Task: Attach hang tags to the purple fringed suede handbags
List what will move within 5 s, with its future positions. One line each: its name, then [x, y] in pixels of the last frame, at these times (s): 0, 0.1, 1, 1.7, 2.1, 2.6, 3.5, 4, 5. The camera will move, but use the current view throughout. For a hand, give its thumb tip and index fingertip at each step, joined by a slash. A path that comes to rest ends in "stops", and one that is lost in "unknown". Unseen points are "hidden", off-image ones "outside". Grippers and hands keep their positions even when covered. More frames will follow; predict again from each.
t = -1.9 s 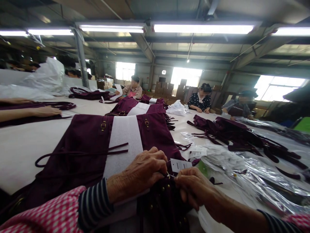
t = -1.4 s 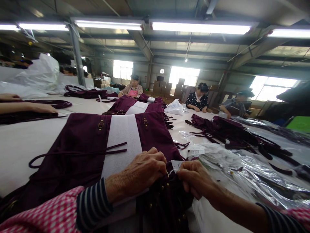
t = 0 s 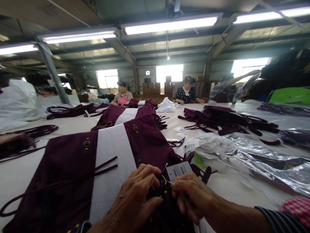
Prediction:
white hang tag with string: [179, 172] [180, 172] [179, 170] [187, 197] [187, 194] [188, 194] [188, 182] [174, 165] [185, 178]
left hand: [156, 197]/[159, 192] [155, 198]/[159, 192] [157, 177]/[157, 184] [167, 173]/[165, 169] [169, 177]/[170, 181] [167, 174]/[166, 177] [169, 174]/[167, 180] [156, 174]/[159, 172] [161, 161]/[158, 162]
right hand: [175, 189]/[176, 200] [173, 190]/[174, 201] [168, 188]/[174, 197] [163, 169]/[169, 175] [166, 170]/[170, 173] [168, 175]/[171, 174] [185, 173]/[178, 176] [171, 162]/[172, 175] [164, 173]/[168, 173]

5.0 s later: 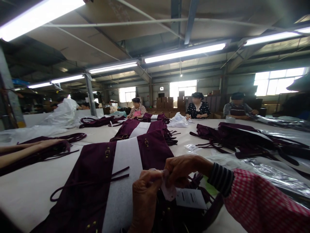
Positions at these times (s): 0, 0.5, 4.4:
purple suede handbag with white paper band: [125, 181] [125, 181] [145, 185]
left hand: [166, 176]/[164, 178] [166, 177]/[167, 177] [66, 224]/[61, 230]
right hand: [168, 189]/[172, 190] [166, 179]/[168, 182] unknown

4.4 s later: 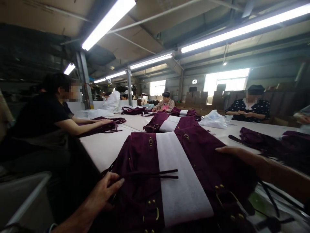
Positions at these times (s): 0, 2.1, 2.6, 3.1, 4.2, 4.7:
purple suede handbag with white paper band: [177, 172] [199, 115] hidden hidden outside outside
bundle of white hang tags: [281, 189] [281, 189] [281, 189] [281, 189] [281, 189] [273, 189]

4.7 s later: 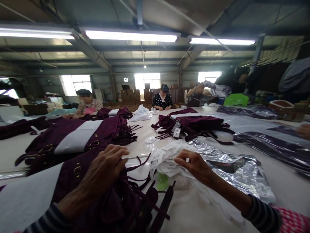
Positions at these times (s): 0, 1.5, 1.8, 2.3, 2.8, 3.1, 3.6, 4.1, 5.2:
bundle of white hang tags: [170, 160] [169, 160] [170, 160] [172, 159] [172, 160] [173, 160] [176, 160] [171, 155] [170, 148]
left hand: [126, 159]/[129, 156] [176, 146]/[175, 148] [172, 149]/[168, 151] [168, 143]/[163, 145] [162, 148]/[159, 149] [158, 151]/[157, 152] [154, 141]/[154, 143] [150, 139]/[152, 139] [173, 153]/[173, 152]
right hand: [176, 159]/[178, 165] [186, 165]/[186, 164] [185, 167]/[188, 170] [184, 167]/[188, 171] [184, 166]/[189, 171] [185, 167]/[189, 170] [186, 140]/[184, 139] [175, 129]/[175, 129] [173, 128]/[172, 129]

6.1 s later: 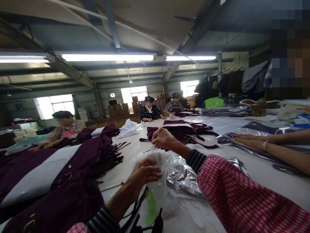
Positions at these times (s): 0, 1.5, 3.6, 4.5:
bundle of white hang tags: [159, 170] [163, 168] hidden [160, 190]
white hang tag with string: hidden [157, 184] hidden outside
left hand: [159, 168]/[155, 165] [148, 157]/[147, 164] unknown

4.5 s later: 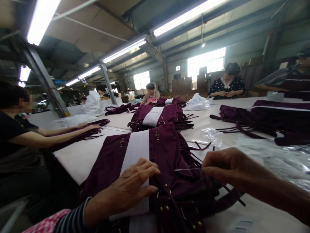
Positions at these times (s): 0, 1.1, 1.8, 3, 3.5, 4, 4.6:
white hang tag with string: [242, 224] hidden hidden hidden outside [204, 196] [203, 196]
left hand: [157, 189]/[162, 179] [155, 203]/[156, 204] [164, 203]/[165, 201] [160, 185]/[165, 187] [164, 184]/[162, 188] [180, 164]/[175, 169] [189, 178]/[182, 181]
right hand: [202, 170]/[208, 180] [193, 184]/[203, 193] [204, 201]/[212, 211] [183, 203]/[186, 213] [186, 210]/[184, 206] [183, 176]/[183, 176] [180, 164]/[178, 159]

